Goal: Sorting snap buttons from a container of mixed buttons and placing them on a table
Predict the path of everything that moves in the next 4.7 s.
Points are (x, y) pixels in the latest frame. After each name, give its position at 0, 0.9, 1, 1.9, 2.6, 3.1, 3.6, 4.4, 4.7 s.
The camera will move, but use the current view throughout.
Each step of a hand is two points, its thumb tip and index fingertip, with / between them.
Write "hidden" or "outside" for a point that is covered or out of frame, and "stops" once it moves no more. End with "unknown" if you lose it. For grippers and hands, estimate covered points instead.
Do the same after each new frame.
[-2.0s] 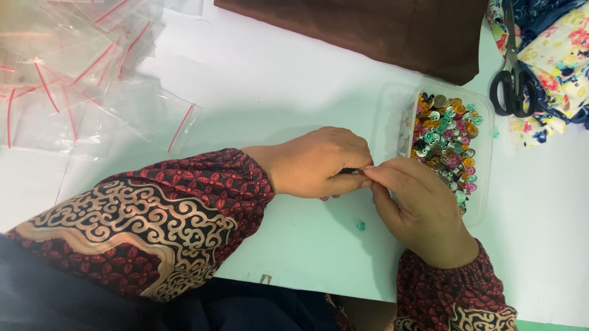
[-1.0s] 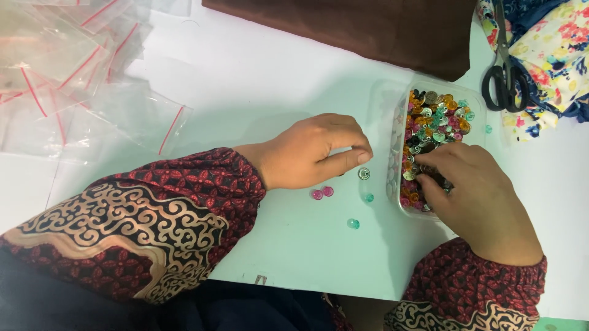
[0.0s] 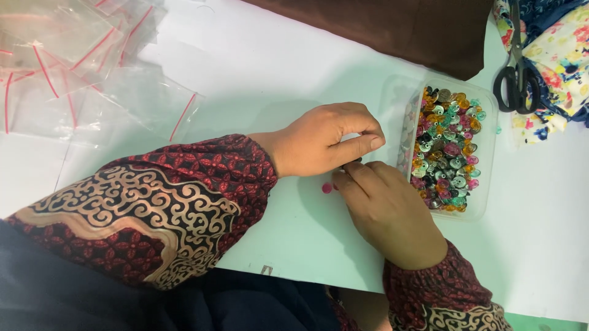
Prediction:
left hand: (378, 139)/(375, 147) (373, 146)/(376, 149) (374, 146)/(377, 148) (375, 149)/(376, 153) stops
right hand: (353, 182)/(338, 177) (345, 210)/(352, 204) (343, 213)/(355, 216) (453, 136)/(453, 128) (430, 163)/(422, 152) (441, 159)/(430, 142) (438, 150)/(435, 141) (370, 190)/(367, 178) (452, 154)/(447, 143)

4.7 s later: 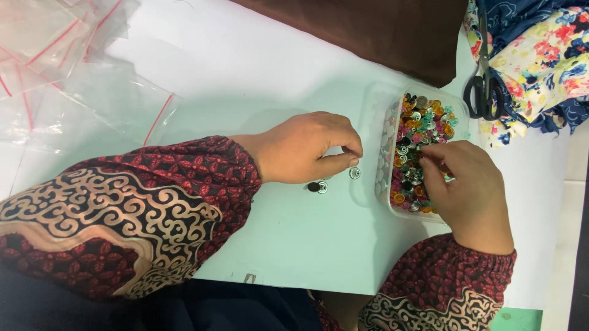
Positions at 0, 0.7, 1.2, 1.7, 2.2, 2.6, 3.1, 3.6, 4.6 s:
silver snap button: hidden hidden hidden (407, 157) (357, 170) hidden hidden hidden (352, 171)
left hand: (354, 158)/(356, 162) (352, 163)/(354, 165) (352, 166)/(355, 165) (350, 165)/(355, 164) (351, 166)/(355, 164) (349, 166)/(353, 165) (346, 166)/(351, 168) (346, 169)/(349, 169) (338, 158)/(348, 165)
right hand: (428, 161)/(423, 150) (409, 171)/(400, 149) (408, 166)/(401, 148) (411, 165)/(410, 152) (361, 181)/(357, 180) (351, 177)/(350, 181) (350, 179)/(351, 186) (346, 180)/(350, 187) (353, 181)/(350, 179)

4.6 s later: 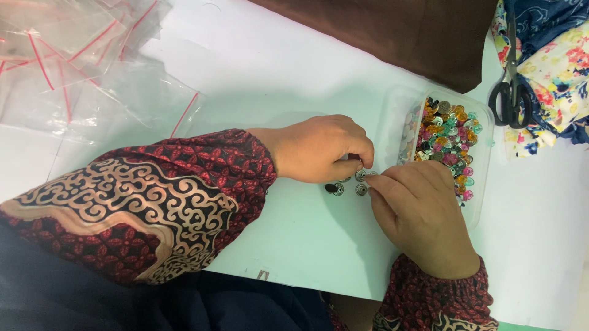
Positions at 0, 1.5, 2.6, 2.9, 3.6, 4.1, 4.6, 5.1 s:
left hand: (359, 161)/(368, 168) (358, 165)/(360, 171) (357, 164)/(353, 169) (358, 162)/(348, 169) (355, 157)/(350, 163) (355, 161)/(352, 164) stops
right hand: (373, 185)/(370, 182) (383, 181)/(383, 178) (441, 182)/(439, 166) (423, 195)/(430, 175) (414, 202)/(425, 177) (429, 185)/(437, 166) (427, 183)/(430, 165) (432, 176)/(433, 158)

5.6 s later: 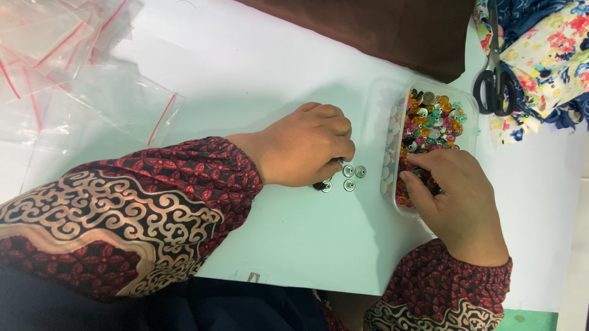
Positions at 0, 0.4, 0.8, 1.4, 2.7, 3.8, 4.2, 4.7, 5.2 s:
right hand: (409, 176)/(409, 158) (412, 172)/(410, 156) (432, 162)/(448, 140) (427, 164)/(420, 149) (414, 160)/(414, 139) (415, 162)/(415, 150) (414, 163)/(415, 151) (416, 163)/(417, 157) (418, 161)/(419, 156)

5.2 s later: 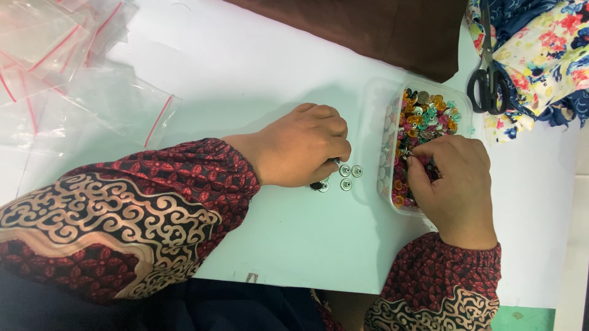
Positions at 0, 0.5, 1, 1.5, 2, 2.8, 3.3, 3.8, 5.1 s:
right hand: (414, 159)/(415, 154) (409, 163)/(408, 156) (404, 166)/(404, 157) (404, 166)/(404, 157) (405, 162)/(405, 149) (406, 172)/(398, 159) (399, 165)/(397, 154) (403, 171)/(403, 155) (397, 177)/(397, 157)

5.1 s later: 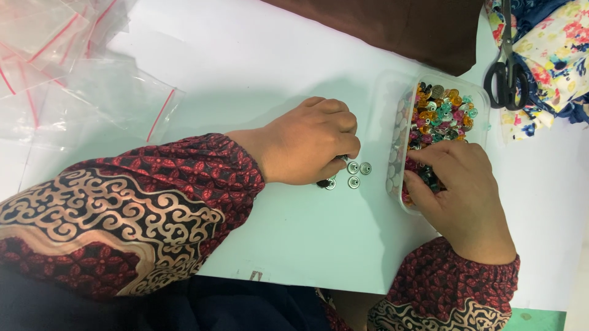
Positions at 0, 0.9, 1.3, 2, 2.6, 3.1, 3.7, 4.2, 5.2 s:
right hand: (408, 175)/(409, 154) (406, 177)/(406, 156) (408, 178)/(407, 156) (413, 171)/(409, 151) (435, 161)/(431, 152) (441, 162)/(436, 148) (420, 170)/(416, 155) (412, 175)/(409, 157) (410, 181)/(410, 157)

